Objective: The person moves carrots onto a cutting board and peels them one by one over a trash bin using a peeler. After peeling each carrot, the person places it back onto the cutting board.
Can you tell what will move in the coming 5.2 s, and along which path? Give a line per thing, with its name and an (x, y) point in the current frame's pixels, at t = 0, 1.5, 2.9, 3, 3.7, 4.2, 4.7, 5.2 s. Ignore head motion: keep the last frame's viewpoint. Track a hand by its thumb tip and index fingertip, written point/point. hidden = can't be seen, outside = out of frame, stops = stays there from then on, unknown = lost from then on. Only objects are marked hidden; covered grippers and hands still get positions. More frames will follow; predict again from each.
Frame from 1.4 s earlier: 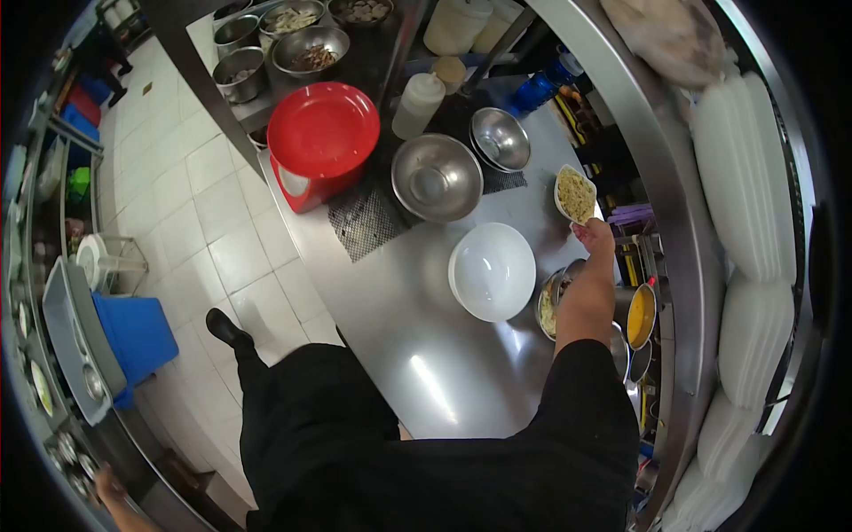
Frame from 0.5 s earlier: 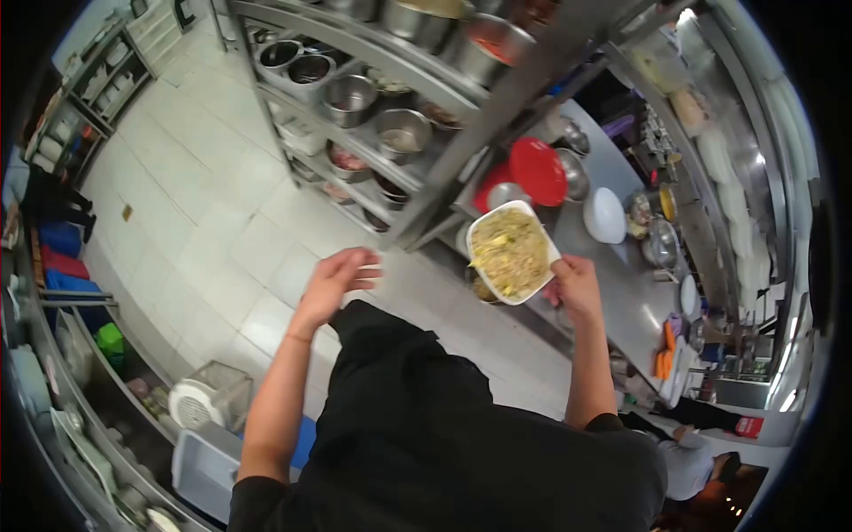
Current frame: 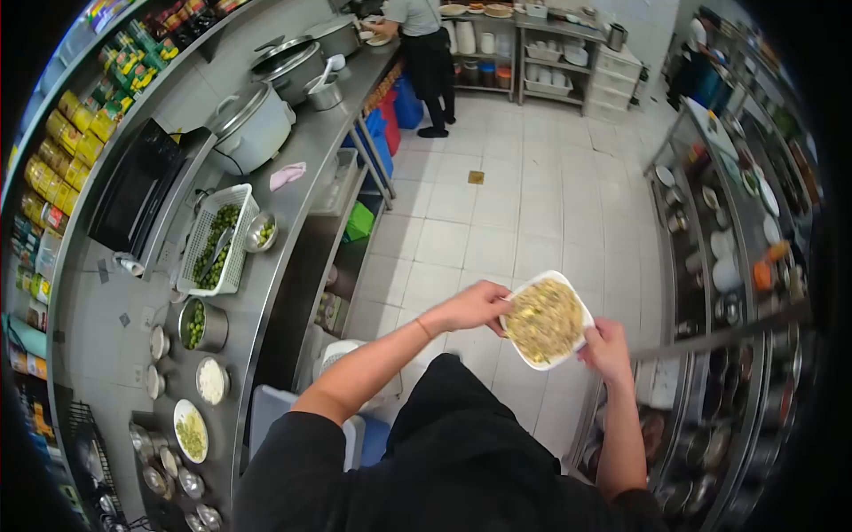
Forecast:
left hand: (513, 302)/(519, 306) (480, 270)/(500, 268) outside outside unknown
right hand: (586, 325)/(578, 335) (470, 303)/(471, 308) outside outside unknown

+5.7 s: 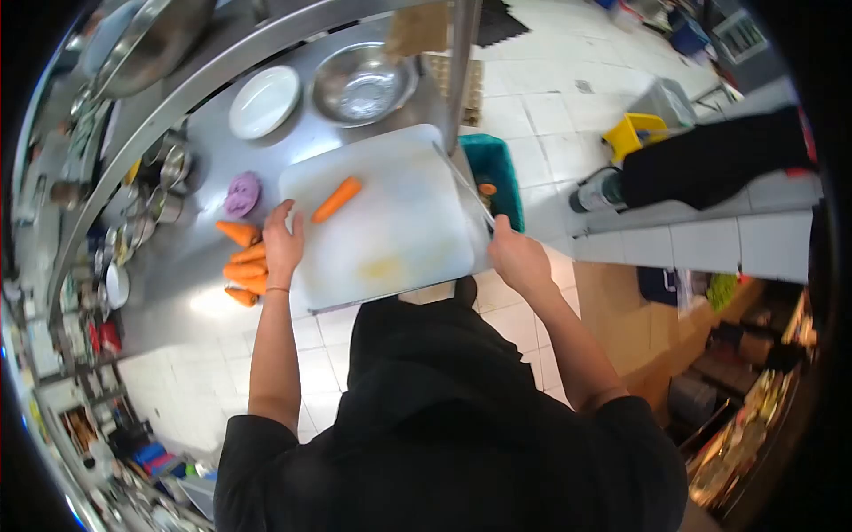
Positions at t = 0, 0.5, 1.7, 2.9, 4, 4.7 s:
steel cleaver: (465, 186) (423, 221) (426, 215) (405, 226) (465, 195) (437, 222)
large carrot: (240, 233) (242, 233) (432, 236) (355, 198) stops
carrot: (249, 253) (249, 253) (249, 253) (377, 238) (355, 218) (355, 218)
carrot: (272, 264) (272, 264) (272, 264) (272, 264) (270, 260) (397, 238)
left hand: (297, 213)/(294, 201) (238, 235)/(245, 217) (419, 251)/(424, 220) (372, 244)/(372, 223) (296, 245)/(294, 222) (398, 248)/(399, 221)
right hand: (498, 243)/(502, 232) (468, 261)/(475, 251) (449, 264)/(457, 253) (457, 260)/(467, 248) (495, 222)/(499, 211) (471, 253)/(477, 243)

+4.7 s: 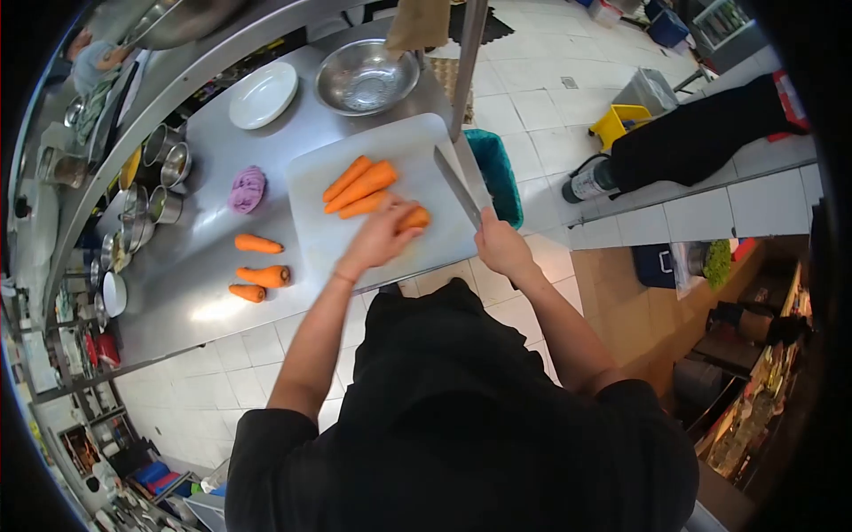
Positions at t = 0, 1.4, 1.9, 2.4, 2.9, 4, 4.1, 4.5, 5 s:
steel cleaver: (458, 188) (463, 192) (477, 230) (455, 198) (473, 198) (453, 196) (449, 199) (466, 153) (480, 211)
carrot: (410, 219) (365, 222) stops
carrot: (258, 245) (261, 215) (449, 228) (374, 195) (347, 177) stops
long carrot: (264, 275) (264, 275) (264, 275) (264, 275) (268, 276) (447, 225) (434, 225) (314, 214) (308, 223)
left hand: (412, 227)/(412, 202) (269, 204)/(252, 200) (443, 238)/(450, 210) (381, 203)/(377, 176) (268, 265)/(275, 245) (441, 235)/(451, 205) (428, 237)/(433, 206) (320, 220)/(300, 200) (252, 299)/(250, 279)
right hand: (482, 231)/(487, 221) (485, 224)/(491, 218) (510, 273)/(515, 260) (489, 228)/(489, 213) (493, 222)/(497, 213) (479, 236)/(484, 227) (483, 229)/(486, 217) (488, 192)/(492, 180) (502, 241)/(508, 237)

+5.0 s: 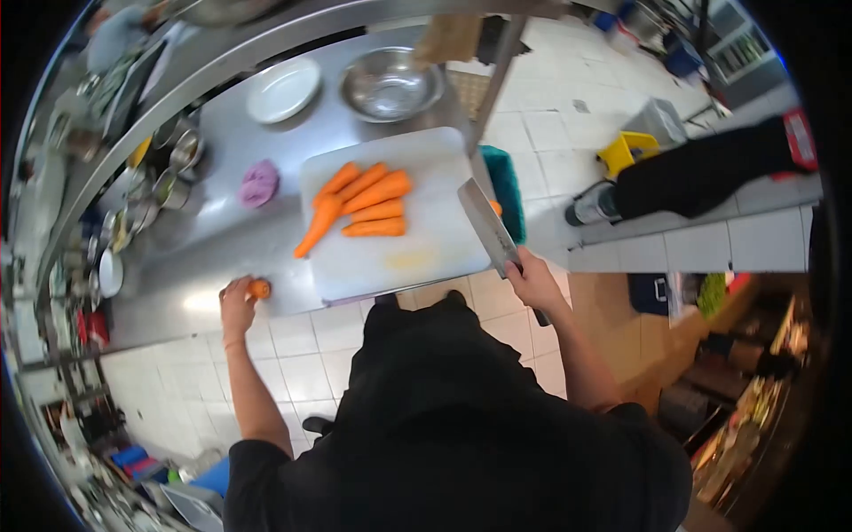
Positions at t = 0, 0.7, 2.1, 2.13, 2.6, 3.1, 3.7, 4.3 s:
steel cleaver: (489, 229) (481, 236) (446, 188) stops
small carrot: (254, 289) (458, 231) (337, 249) (337, 249) (337, 249) (337, 249) hidden hidden
left hand: (253, 294)/(253, 274) (452, 241)/(456, 216) (331, 379)/(321, 367) (329, 389)/(321, 378) (340, 490)/(334, 486) (296, 418)/(289, 411) (106, 284)/(109, 271) (89, 201)/(87, 180)
right hand: (508, 260)/(514, 256) (513, 280)/(520, 271) (426, 273)/(421, 252) (416, 282)/(412, 263) outside (266, 58)/(254, 49) (113, 163)/(105, 137) (130, 137)/(128, 120)

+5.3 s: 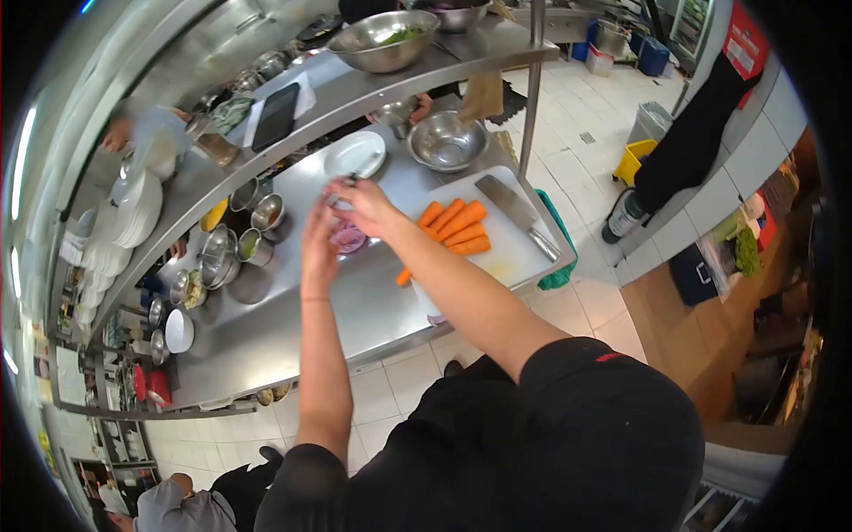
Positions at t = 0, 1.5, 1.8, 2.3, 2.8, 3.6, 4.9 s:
long carrot: (407, 270) (596, 230) (579, 257) (563, 254) (559, 256) (569, 262) (561, 269)
metal vegetable peeler: (345, 186) (588, 250) (581, 255) (580, 250) (574, 228) (555, 250) (571, 265)
left hand: (324, 209)/(328, 197) (608, 215)/(601, 219) (576, 245)/(573, 247) (556, 245)/(560, 246) (550, 248)/(556, 247) (561, 255)/(566, 253) (553, 263)/(558, 261)
right hand: (336, 182)/(334, 177) (577, 244)/(578, 249) (570, 245)/(570, 253) (587, 247)/(587, 243) (582, 239)/(584, 235) (562, 251)/(560, 251) (580, 257)/(581, 260)

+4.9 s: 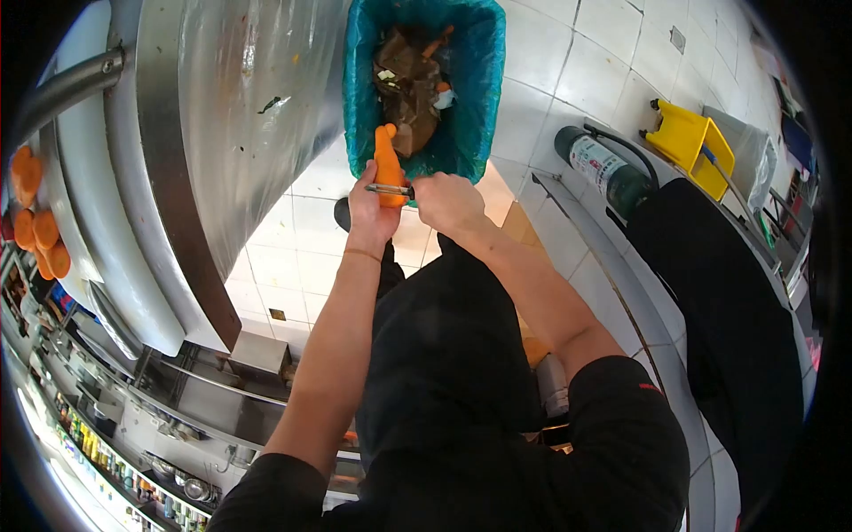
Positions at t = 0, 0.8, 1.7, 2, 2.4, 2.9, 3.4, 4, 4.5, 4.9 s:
long carrot: (387, 169) (382, 169) (379, 171) (376, 167) (375, 167) (382, 168) (383, 184) (385, 182) (384, 179) (376, 190)
metal vegetable peeler: (394, 190) (389, 196) (397, 125) (390, 172) (382, 180) (417, 156) (401, 119) (401, 153) (390, 203) (395, 122)
left hand: (369, 157)/(388, 155) (360, 157)/(375, 148) (360, 157)/(378, 148) (360, 156)/(377, 151) (354, 157)/(370, 147) (356, 163)/(377, 150) (364, 178)/(380, 165) (361, 174)/(381, 163) (363, 168)/(383, 163) (354, 185)/(381, 178)
right hand: (424, 193)/(426, 194) (419, 195)/(421, 197) (415, 141)/(416, 136) (417, 179)/(413, 174) (409, 186)/(412, 181) (438, 174)/(437, 168) (428, 140)/(428, 134) (417, 164)/(420, 159) (415, 207)/(421, 207) (421, 135)/(420, 131)

